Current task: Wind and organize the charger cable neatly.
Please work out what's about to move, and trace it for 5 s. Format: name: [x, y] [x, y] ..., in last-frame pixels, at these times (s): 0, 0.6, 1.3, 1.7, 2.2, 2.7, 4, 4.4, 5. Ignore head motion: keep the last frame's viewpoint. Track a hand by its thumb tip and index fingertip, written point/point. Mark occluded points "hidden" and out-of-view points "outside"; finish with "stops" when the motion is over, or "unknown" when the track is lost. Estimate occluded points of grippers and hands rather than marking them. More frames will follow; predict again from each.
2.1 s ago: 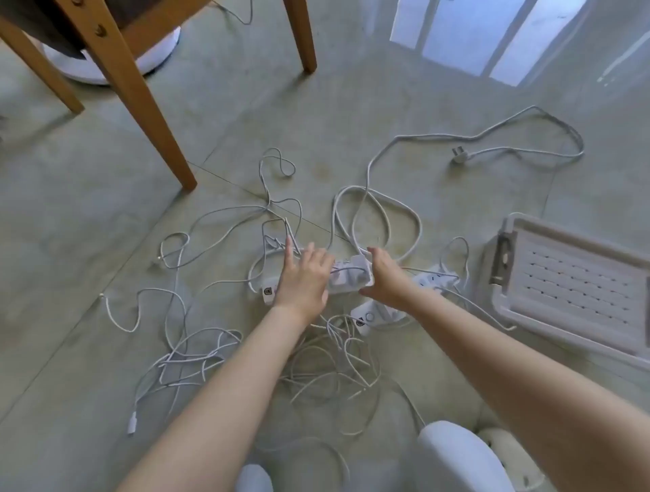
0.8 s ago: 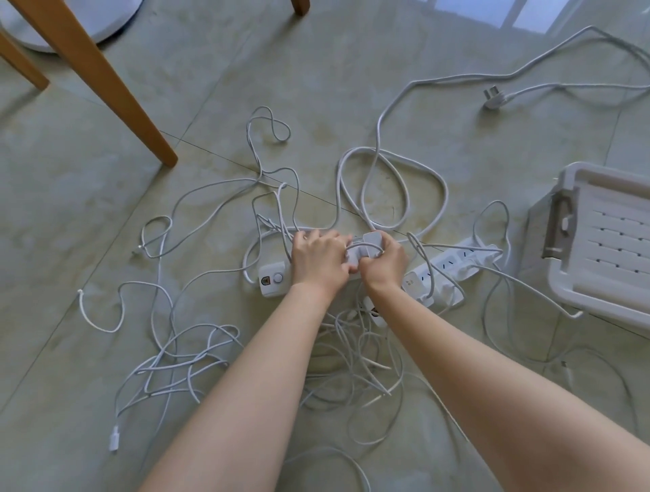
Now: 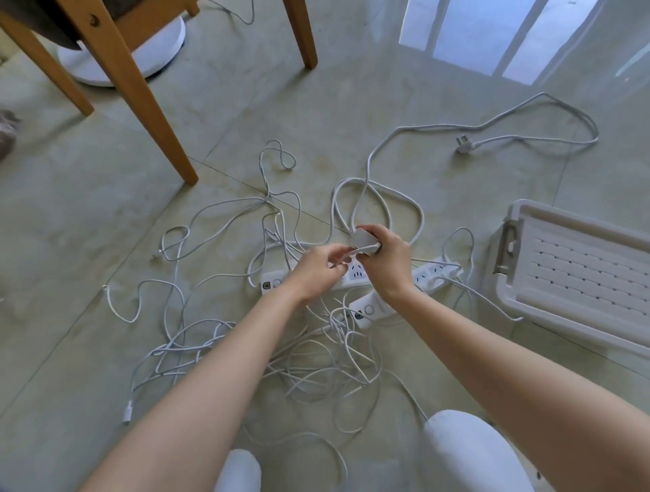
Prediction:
white charger with cable: [365, 241] [369, 242] hidden outside outside outside outside outside outside
left hand: [346, 269]/[355, 252] [354, 216]/[392, 235] unknown
right hand: [363, 252]/[357, 228] [382, 264]/[380, 179] outside outside outside unknown

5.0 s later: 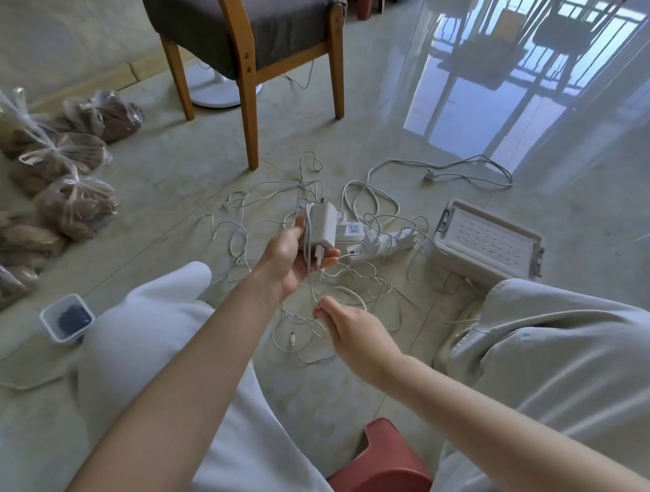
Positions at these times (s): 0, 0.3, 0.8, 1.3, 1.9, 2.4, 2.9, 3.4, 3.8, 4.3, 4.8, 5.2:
white charger with cable: [322, 226] [343, 255] [335, 274] [324, 245] [333, 232] [340, 258] [323, 228] [319, 231] [337, 240] [337, 268] [328, 248] [330, 247]
left hand: [304, 223]/[329, 230] [343, 232]/[353, 262] [347, 254]/[330, 259] [314, 218]/[304, 226] [322, 219]/[337, 235] [339, 239]/[334, 248] [321, 219]/[310, 217] [298, 221]/[319, 238] [329, 222]/[338, 245] [340, 238]/[341, 256] [331, 236]/[320, 234] [318, 225]/[315, 233]
right hand: [318, 310]/[316, 312] [366, 302]/[362, 309] [390, 240]/[404, 256] [316, 287]/[309, 278] [354, 288]/[369, 304] [374, 226]/[394, 236] [356, 233]/[361, 243] [312, 308]/[312, 309] [346, 291]/[357, 301] [375, 254]/[401, 264] [352, 248]/[362, 264] [337, 283]/[330, 272]

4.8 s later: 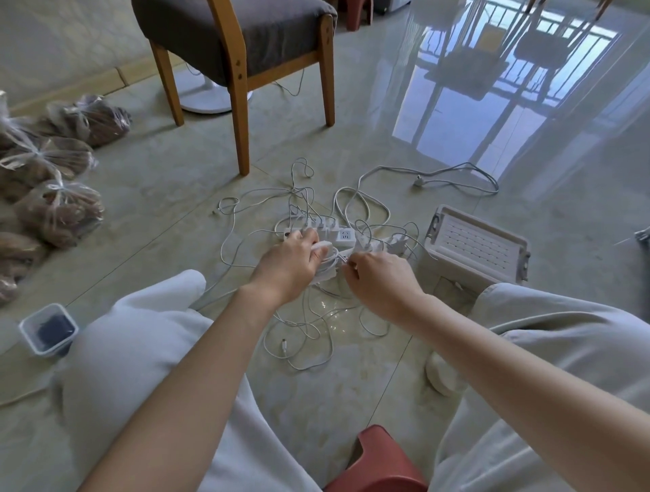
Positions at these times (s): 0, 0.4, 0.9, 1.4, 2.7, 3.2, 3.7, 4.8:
white charger with cable: [322, 254] [324, 254] [325, 245] [328, 260] [356, 268] [327, 250] [341, 249] [327, 316]
left hand: [325, 242]/[314, 240] [312, 231]/[308, 239] [315, 227]/[340, 245] [332, 230]/[353, 247] [357, 265]/[353, 269] [320, 245]/[314, 241] [323, 240]/[349, 243] [330, 291]/[315, 293]
right hand: [346, 254]/[356, 270] [332, 289]/[324, 278] [335, 313]/[328, 315] [374, 270]/[385, 278] [353, 270]/[362, 259] [370, 261]/[367, 271] [343, 329]/[325, 309] [347, 293]/[338, 292]

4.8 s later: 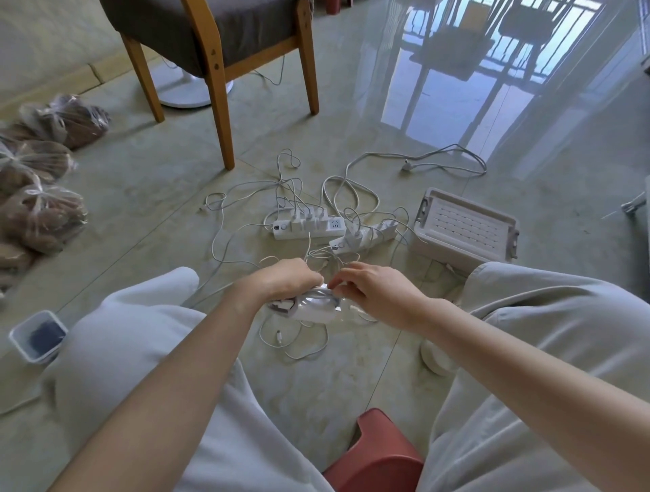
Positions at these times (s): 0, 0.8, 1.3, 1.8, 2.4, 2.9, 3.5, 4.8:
white charger with cable: [315, 304] [340, 253] [320, 242] [316, 251] [328, 258] [331, 246] [333, 257] [323, 272]
left hand: [318, 280]/[302, 283] [350, 232]/[333, 241] [332, 238]/[306, 226] [331, 253]/[307, 235] [339, 249]/[325, 240] [336, 234]/[335, 228] [338, 239]/[341, 246] [336, 269]/[318, 258]
right hand: [333, 281]/[325, 280] [358, 250]/[371, 270] [364, 278]/[362, 270] [389, 284]/[373, 268] [385, 253]/[373, 252] [386, 276]/[376, 278] [372, 286]/[365, 288] [399, 232]/[390, 236]

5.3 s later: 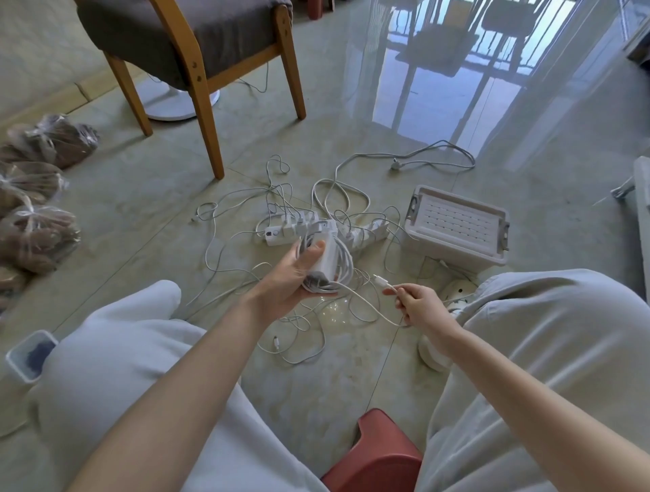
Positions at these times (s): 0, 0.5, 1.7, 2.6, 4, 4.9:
white charger with cable: [324, 260] [326, 267] [312, 275] [331, 264] [334, 281] [336, 235]
left hand: [325, 242]/[329, 236] [330, 249]/[335, 245] [321, 264]/[311, 261] [338, 249]/[341, 240] [345, 270]/[339, 262] [351, 235]/[339, 213]
right hand: [399, 289]/[382, 294] [352, 286]/[340, 290] [350, 253]/[345, 260] [383, 282]/[375, 283] [342, 285]/[347, 279] [357, 198]/[353, 202]

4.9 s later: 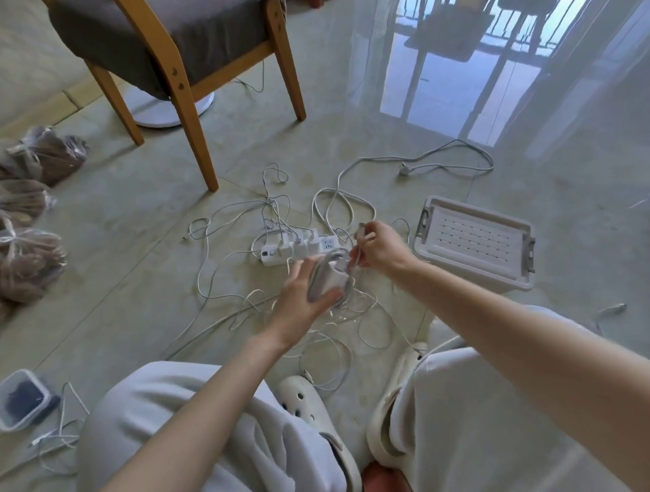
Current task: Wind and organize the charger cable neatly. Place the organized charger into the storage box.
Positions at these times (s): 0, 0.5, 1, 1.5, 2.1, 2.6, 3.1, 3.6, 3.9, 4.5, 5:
white charger with cable: [331, 280] [388, 221] [439, 243] [460, 242] [459, 242] [475, 235] [489, 232] [491, 239] [490, 239] [524, 244] [529, 234]
beige woven-pattern storage box lid: [475, 240] [475, 240] [475, 240] [475, 240] [475, 240] [475, 240] [475, 240] [475, 240] [475, 240] [475, 240] [477, 227]
left hand: [348, 285]/[335, 255] [400, 216]/[390, 206] [445, 253]/[438, 230] [432, 229]/[417, 221] [415, 224]/[411, 228] [491, 221]/[479, 225] [498, 238]/[492, 221] [501, 247]/[491, 231] [499, 245]/[487, 231] [524, 266]/[519, 228] [468, 257]/[470, 248]
right hand: [356, 232]/[352, 237] [390, 193]/[386, 214] [426, 227]/[428, 236] [445, 235]/[464, 228] [445, 235]/[463, 228] [473, 216]/[465, 225] [518, 218]/[518, 227] [532, 253]/[532, 260] [538, 259]/[536, 263] [517, 229]/[508, 236] [524, 217]/[524, 228]

